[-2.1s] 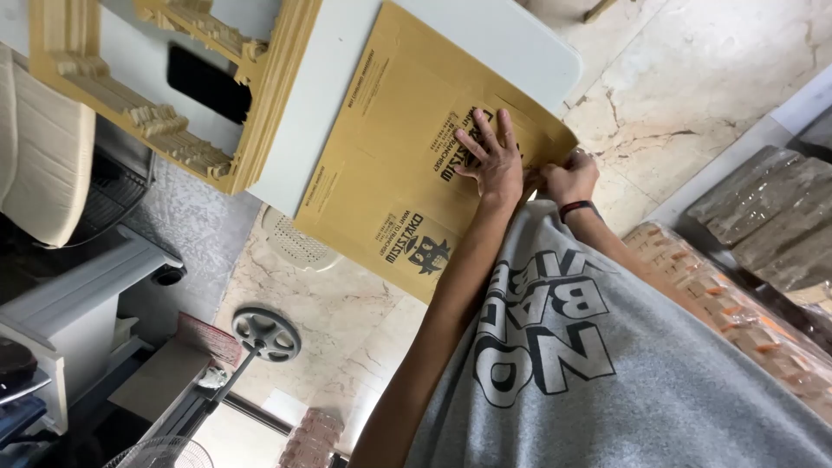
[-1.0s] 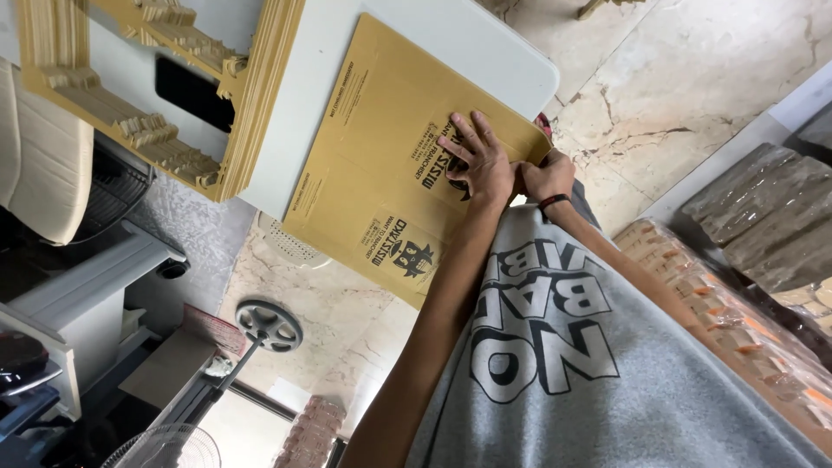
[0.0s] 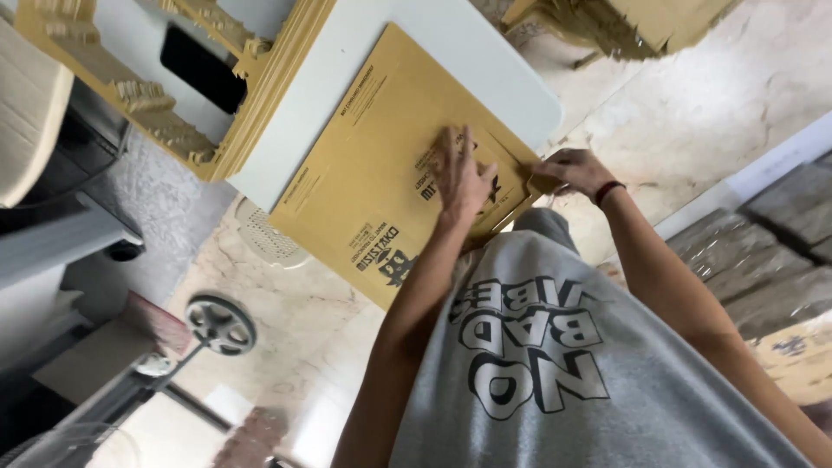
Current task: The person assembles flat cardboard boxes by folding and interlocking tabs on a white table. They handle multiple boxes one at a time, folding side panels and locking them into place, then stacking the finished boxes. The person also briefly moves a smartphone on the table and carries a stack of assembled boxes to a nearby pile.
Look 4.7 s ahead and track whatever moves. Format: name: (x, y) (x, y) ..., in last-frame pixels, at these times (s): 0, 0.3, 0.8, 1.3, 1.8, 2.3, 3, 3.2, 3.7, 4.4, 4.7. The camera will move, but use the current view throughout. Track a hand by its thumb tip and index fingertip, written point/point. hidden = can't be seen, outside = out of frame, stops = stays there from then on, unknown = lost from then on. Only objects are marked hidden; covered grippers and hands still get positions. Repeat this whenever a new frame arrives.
printed die-cut cardboard sheets: (406, 169) (398, 176) (395, 170) (396, 168) (391, 172) (372, 177) (386, 176) (384, 183) (394, 186) (409, 194) (406, 194)
left hand: (495, 163)/(464, 125) (490, 159)/(445, 107) (473, 107)/(411, 71) (477, 122)/(422, 79) (471, 126)/(421, 81) (464, 124)/(418, 82) (452, 125)/(416, 80) (404, 151)/(373, 122) (419, 267)/(390, 230) (436, 264)/(396, 223) (428, 256)/(397, 223)
right hand: (534, 166)/(545, 167) (504, 178)/(523, 186) (492, 114)/(503, 156) (479, 109)/(501, 127) (480, 102)/(487, 122) (428, 95)/(446, 134) (526, 174)/(564, 158) (509, 229)/(524, 214) (430, 269)/(444, 256) (431, 269)/(447, 259) (427, 274)/(440, 266)

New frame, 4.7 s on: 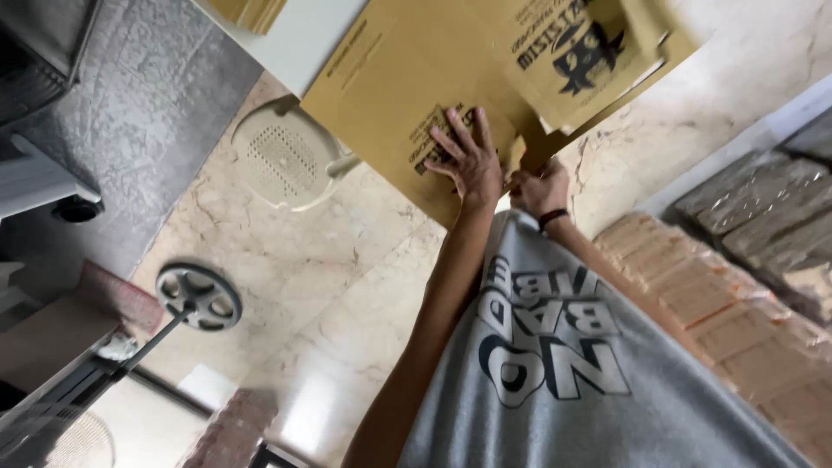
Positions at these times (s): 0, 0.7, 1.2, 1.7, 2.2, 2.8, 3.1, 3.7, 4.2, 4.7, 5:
printed die-cut cardboard sheets: (491, 72) (493, 84) (490, 82) (488, 75) (475, 62) (475, 58) (462, 73) (471, 61) (437, 72) (471, 66) (477, 59)
left hand: (503, 162)/(476, 111) (486, 173)/(455, 114) (491, 185)/(453, 129) (407, 199)/(409, 207) (423, 191)/(441, 192) (390, 169)/(423, 175) (386, 176)/(407, 189) (416, 160)/(416, 166) (339, 172)/(369, 175) (337, 178)/(373, 168) (427, 215)/(438, 215)
right hand: (512, 177)/(527, 168) (493, 209)/(497, 213) (471, 214)/(474, 210) (456, 217)/(463, 227) (432, 187)/(455, 192) (390, 168)/(431, 173) (383, 172)/(419, 179) (385, 171)/(418, 179) (384, 172)/(420, 173) (398, 173)/(422, 177) (509, 105)/(537, 102)

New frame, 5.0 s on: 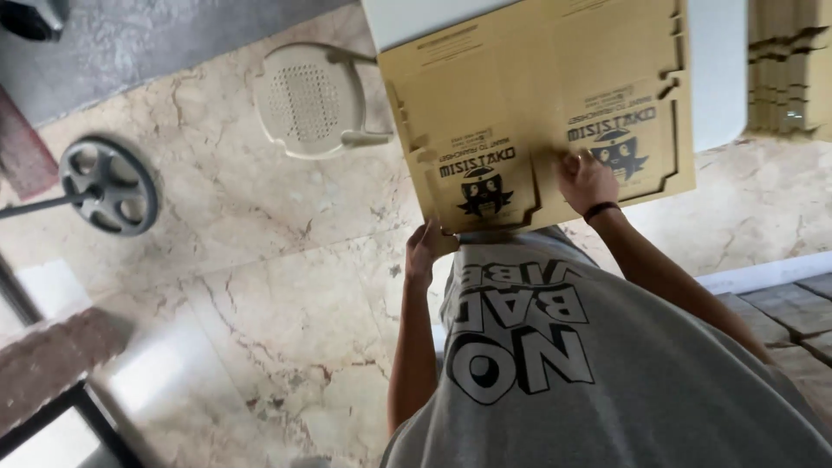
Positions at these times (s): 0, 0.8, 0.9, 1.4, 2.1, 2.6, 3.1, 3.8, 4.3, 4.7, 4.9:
printed die-cut cardboard sheets: (543, 117) (547, 113) (550, 112) (552, 115) (555, 113) (555, 109) (555, 97) (552, 94) (551, 99) (546, 100) (543, 107)
left hand: (436, 218)/(443, 223) (505, 128)/(481, 95) (524, 123)/(494, 75) (516, 134)/(488, 80) (522, 134)/(491, 79) (495, 137)/(493, 77) (493, 135)/(489, 84) (527, 116)/(510, 119) (577, 113)/(564, 145) (555, 117)/(558, 139) (544, 132)/(563, 147)
right hand: (547, 165)/(566, 175) (545, 164)/(578, 178) (548, 157)/(554, 191) (561, 148)/(585, 178) (550, 128)/(536, 155) (552, 124)/(547, 146) (566, 130)/(561, 160) (541, 131)/(538, 154) (565, 117)/(577, 143) (546, 122)/(586, 139) (549, 113)/(583, 137)

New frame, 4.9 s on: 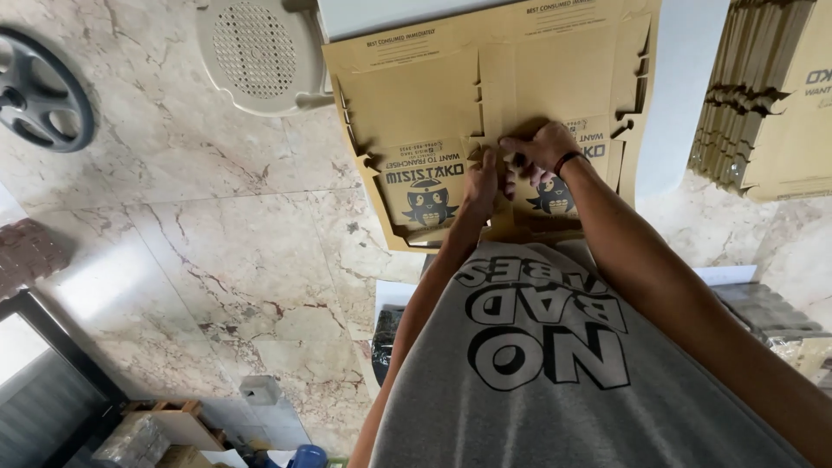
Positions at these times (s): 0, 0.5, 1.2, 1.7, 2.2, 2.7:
left hand: (493, 150)/(510, 167) (498, 141)/(517, 170) (482, 160)/(495, 170) (484, 136)/(500, 154) (484, 130)/(504, 146) (509, 135)/(528, 165)
right hand: (495, 142)/(525, 171) (497, 143)/(518, 173) (507, 137)/(533, 168) (501, 130)/(524, 156) (492, 121)/(519, 156) (495, 136)/(517, 132)

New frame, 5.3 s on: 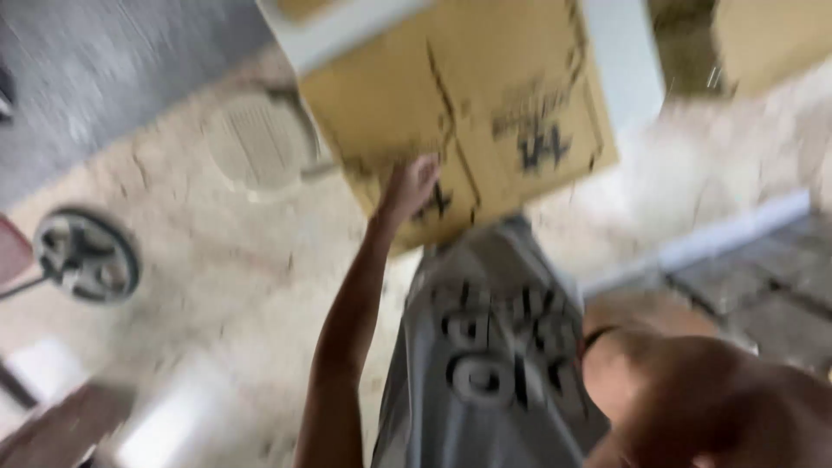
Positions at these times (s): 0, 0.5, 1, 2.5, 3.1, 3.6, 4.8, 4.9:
printed die-cut cardboard sheets: (462, 114) (457, 128) (467, 146) (466, 158) (470, 114) (471, 114) (485, 114) (483, 114)
left hand: (439, 170)/(435, 161) (430, 66)/(420, 39) (462, 84)/(437, 57) (386, 290)/(353, 291) (406, 238)/(368, 234) (595, 153)/(572, 106) (580, 176)/(575, 116) (576, 177)/(574, 118)

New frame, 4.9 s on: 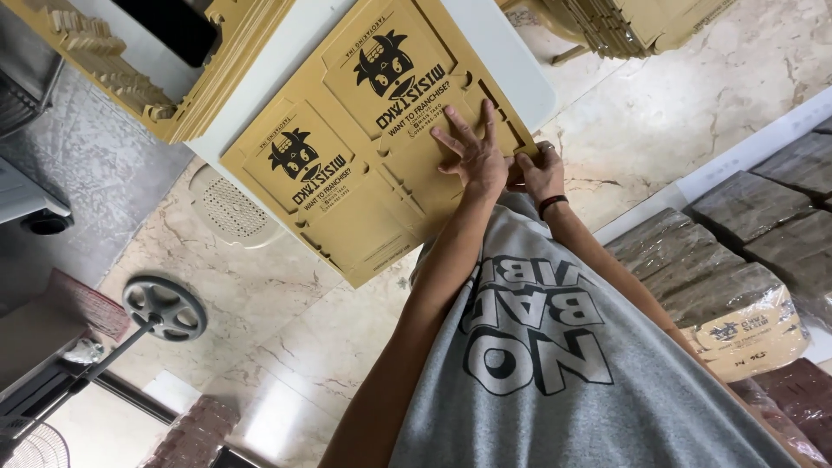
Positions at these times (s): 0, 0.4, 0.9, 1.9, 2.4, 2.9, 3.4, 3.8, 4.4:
printed die-cut cardboard sheets: (381, 140) (380, 140) (376, 138) (375, 137) (386, 156) (388, 168) (389, 170) (392, 166) (401, 170)
left hand: (508, 161)/(483, 106) (512, 160)/(484, 107) (503, 164)/(486, 106) (502, 152)/(484, 99) (445, 179)/(473, 148) (427, 195)/(479, 187) (424, 192)/(478, 184) (424, 192)/(470, 165) (432, 186)/(480, 161)
right hand: (512, 152)/(522, 147) (518, 155)/(529, 154) (512, 156)/(537, 165) (510, 203)/(542, 199) (549, 155)/(558, 163) (450, 212)/(455, 224) (454, 212)/(454, 230) (423, 224)/(435, 244) (453, 212)/(448, 216)

